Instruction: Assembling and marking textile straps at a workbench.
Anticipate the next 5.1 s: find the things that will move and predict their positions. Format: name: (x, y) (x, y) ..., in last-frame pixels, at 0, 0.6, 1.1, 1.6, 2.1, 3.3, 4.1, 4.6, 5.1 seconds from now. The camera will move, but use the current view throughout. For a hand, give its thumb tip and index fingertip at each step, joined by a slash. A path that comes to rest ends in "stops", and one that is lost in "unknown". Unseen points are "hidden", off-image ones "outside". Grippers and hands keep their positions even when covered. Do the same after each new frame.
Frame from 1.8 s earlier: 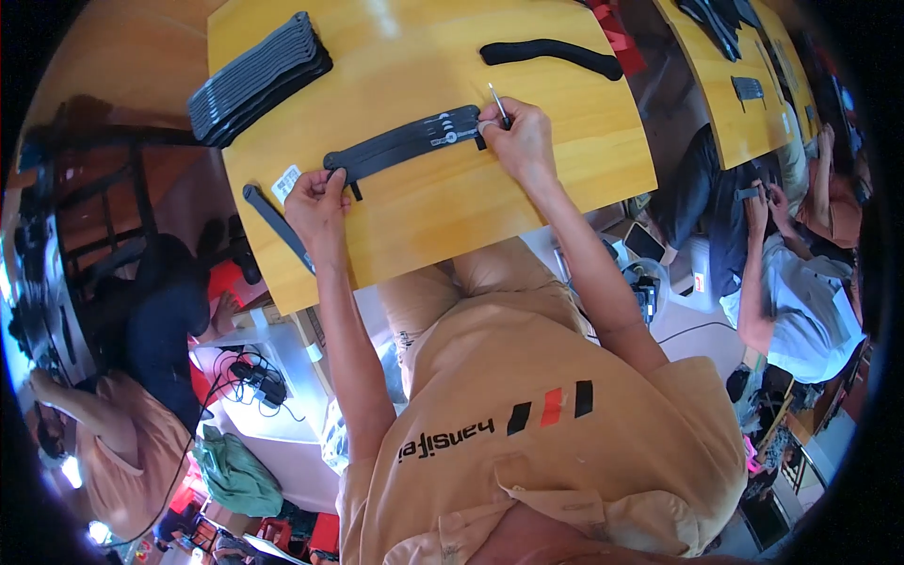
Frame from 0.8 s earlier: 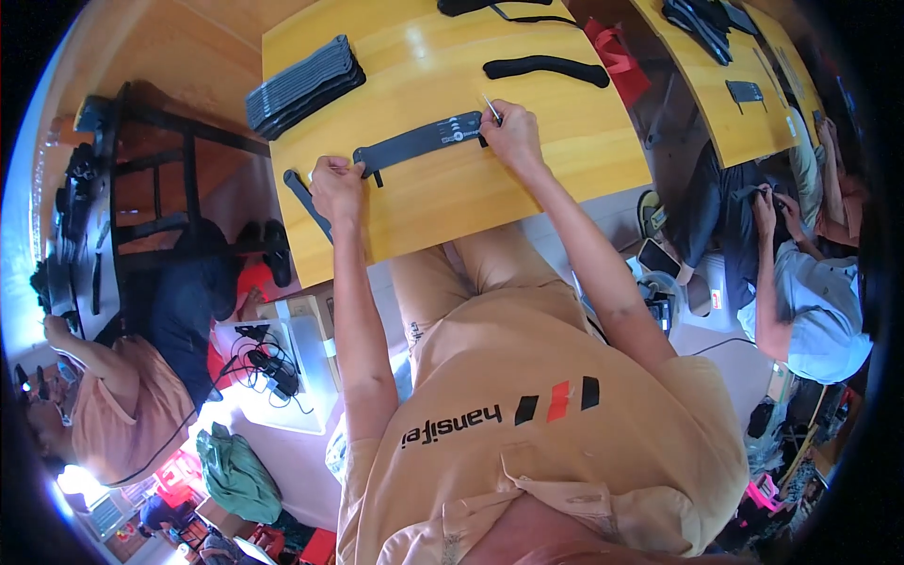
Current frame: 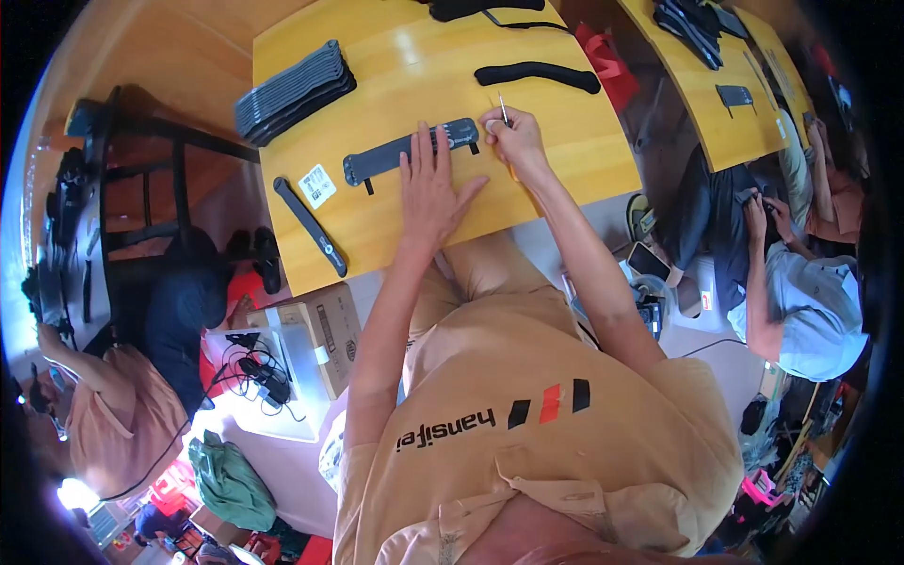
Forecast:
awl with orange handle: (507, 127) (510, 128) (660, 148) (500, 247) hidden (403, 267) (404, 264) (406, 258) (405, 269)
bundle of gray logo straps: (311, 225) (300, 213) (283, 275) (316, 225) (303, 250) (272, 266) (279, 268) (278, 268) (288, 257)
left hand: (480, 176)/(439, 131) (330, 237)/(305, 242) (298, 281)/(303, 278) (315, 248)/(340, 229) (319, 255)/(328, 230) (340, 264)/(341, 242) (352, 258)/(346, 241) (357, 251)/(349, 234) (375, 263)/(385, 259)
right hand: (489, 122)/(482, 122) (491, 124)/(482, 122) (679, 110)/(672, 94) (465, 218)/(446, 208) (425, 256)/(400, 236) (456, 260)/(382, 255) (438, 263)/(381, 250) (438, 256)/(383, 242) (433, 265)/(383, 250)

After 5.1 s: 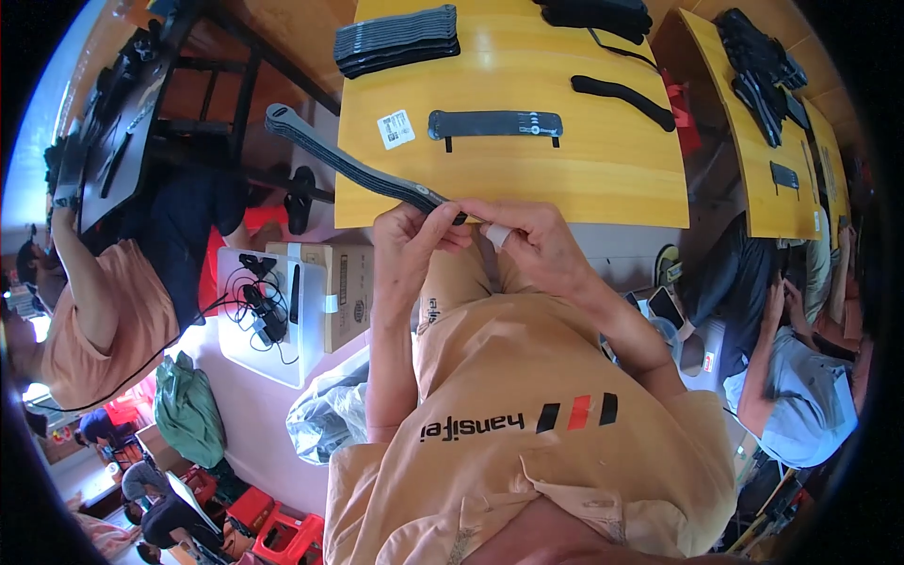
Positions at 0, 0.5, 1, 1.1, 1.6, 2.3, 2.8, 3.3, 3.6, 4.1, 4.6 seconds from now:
awl with orange handle: (477, 220) (474, 220) (475, 224) (476, 221) (472, 220) (478, 222) (482, 245) (485, 270) (543, 273) (535, 264) (778, 217)
bundle of gray logo straps: (364, 172) (357, 178) (361, 175) (363, 173) (360, 173) (380, 164) (393, 174) (454, 180) (472, 201) (479, 198) (436, 313)
gray strap with white logo: hidden hidden hidden hidden hidden hidden hidden hidden (512, 274) (506, 260) (733, 122)
left hand: (451, 206)/(457, 208) (460, 212)/(462, 212) (456, 209)/(461, 217) (458, 210)/(462, 218) (453, 211)/(458, 222) (462, 213)/(466, 225) (460, 222)/(472, 230) (476, 272)/(480, 285) (490, 279)/(496, 297) (491, 252)/(488, 284) (377, 342)/(372, 363)
right hand: (503, 226)/(465, 194) (516, 229)/(467, 197) (503, 230)/(462, 198) (510, 230)/(461, 195) (503, 233)/(459, 192) (501, 224)/(467, 192) (503, 213)/(487, 207) (507, 277)/(503, 271) (521, 267)/(526, 282) (519, 225)/(515, 259) (806, 178)/(799, 194)

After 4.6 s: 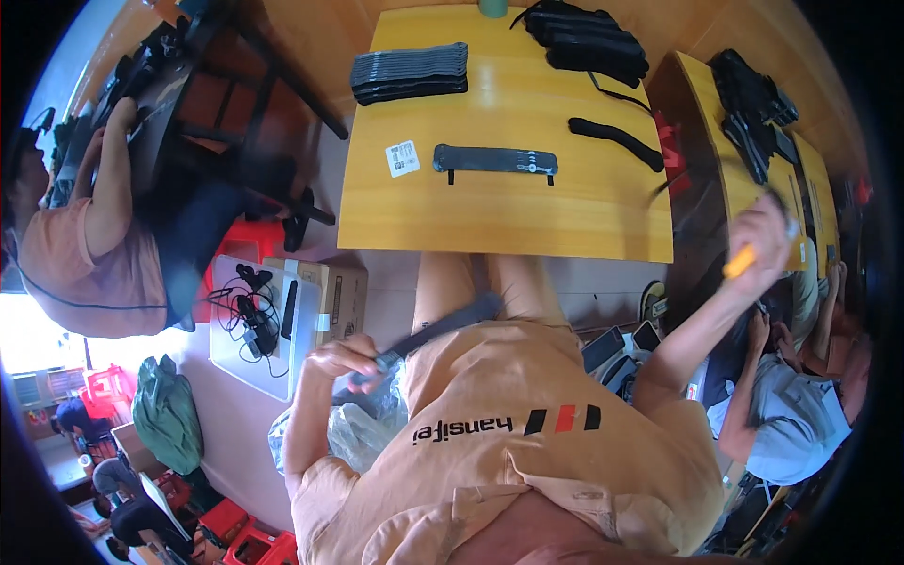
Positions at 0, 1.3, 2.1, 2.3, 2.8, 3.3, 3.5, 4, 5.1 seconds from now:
awl with orange handle: (754, 243) (592, 262) (581, 248) (589, 234) (581, 187) stops
bundle of gray logo straps: (431, 332) (381, 193) stops
gray strap with white logo: (713, 158) (437, 229) (476, 224) (486, 208) (495, 176) stops
left hand: (372, 358)/(366, 379) (479, 218)/(501, 230) (423, 218)/(431, 211) (428, 209)/(428, 198) (433, 174)/(431, 171) stops
right hand: (781, 205)/(774, 220) (527, 296)/(530, 286) (561, 229)/(556, 231) (568, 214)/(565, 212) (559, 184)/(559, 185) stops

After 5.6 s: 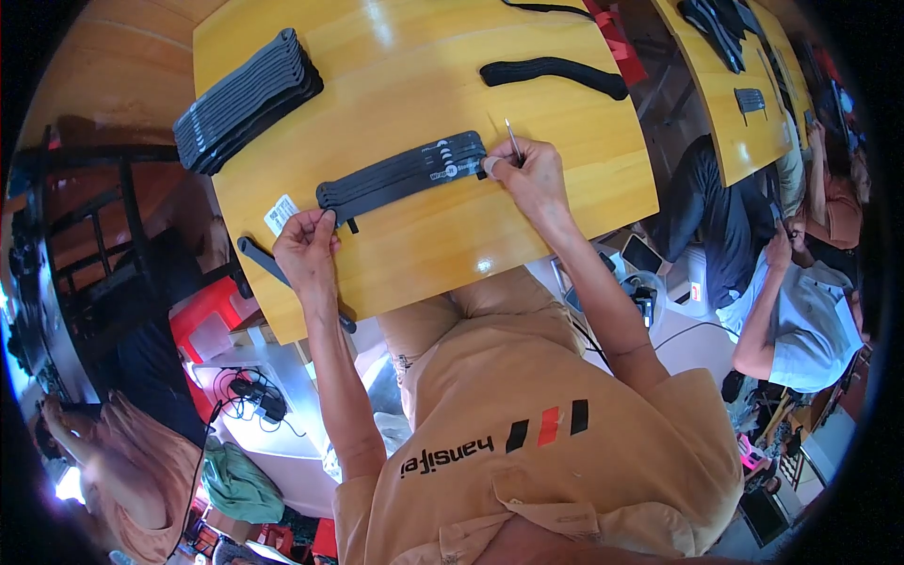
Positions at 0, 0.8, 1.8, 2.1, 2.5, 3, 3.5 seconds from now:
awl with orange handle: (517, 153) (514, 153) (512, 149) (508, 142) (502, 139) (483, 171) (460, 185)
left hand: (328, 211)/(326, 215) (327, 211)/(325, 214) (328, 208)/(325, 215) (327, 205)/(323, 213) (325, 199)/(319, 205) (386, 211)/(352, 175) (457, 218)/(422, 163)
right hand: (489, 161)/(491, 164) (490, 160)/(490, 162) (487, 158)/(491, 161) (489, 156)/(492, 159) (486, 150)/(489, 153) (498, 167)/(485, 147) (481, 191)/(462, 158)

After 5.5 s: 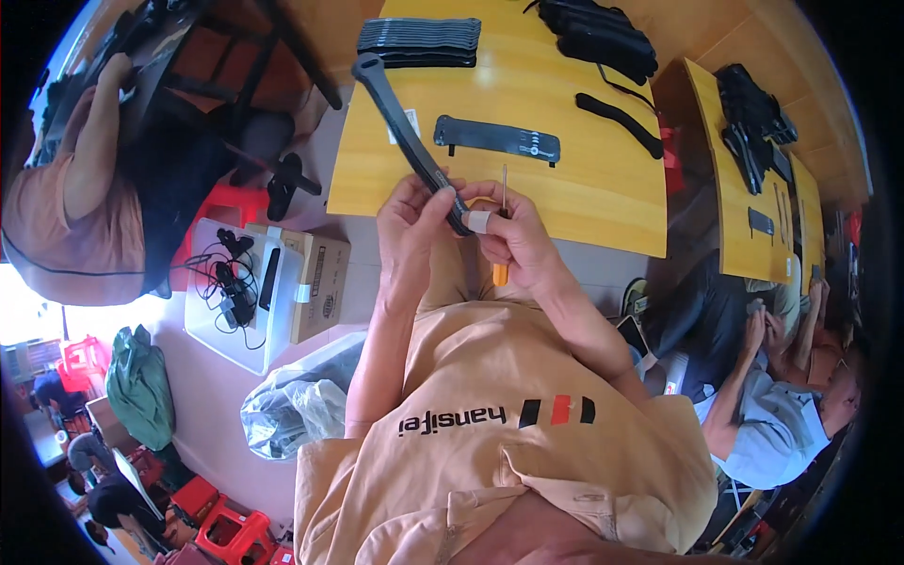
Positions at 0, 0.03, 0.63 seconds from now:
awl with orange handle: (501, 233) (503, 232) (472, 228)
bundle of gray logo straps: (408, 145) (406, 143) (363, 155)
left hand: (436, 182)/(432, 176) (440, 185)/(438, 177) (411, 183)/(413, 167)
right hand: (466, 220)/(459, 195) (469, 217)/(462, 194) (489, 235)/(467, 184)

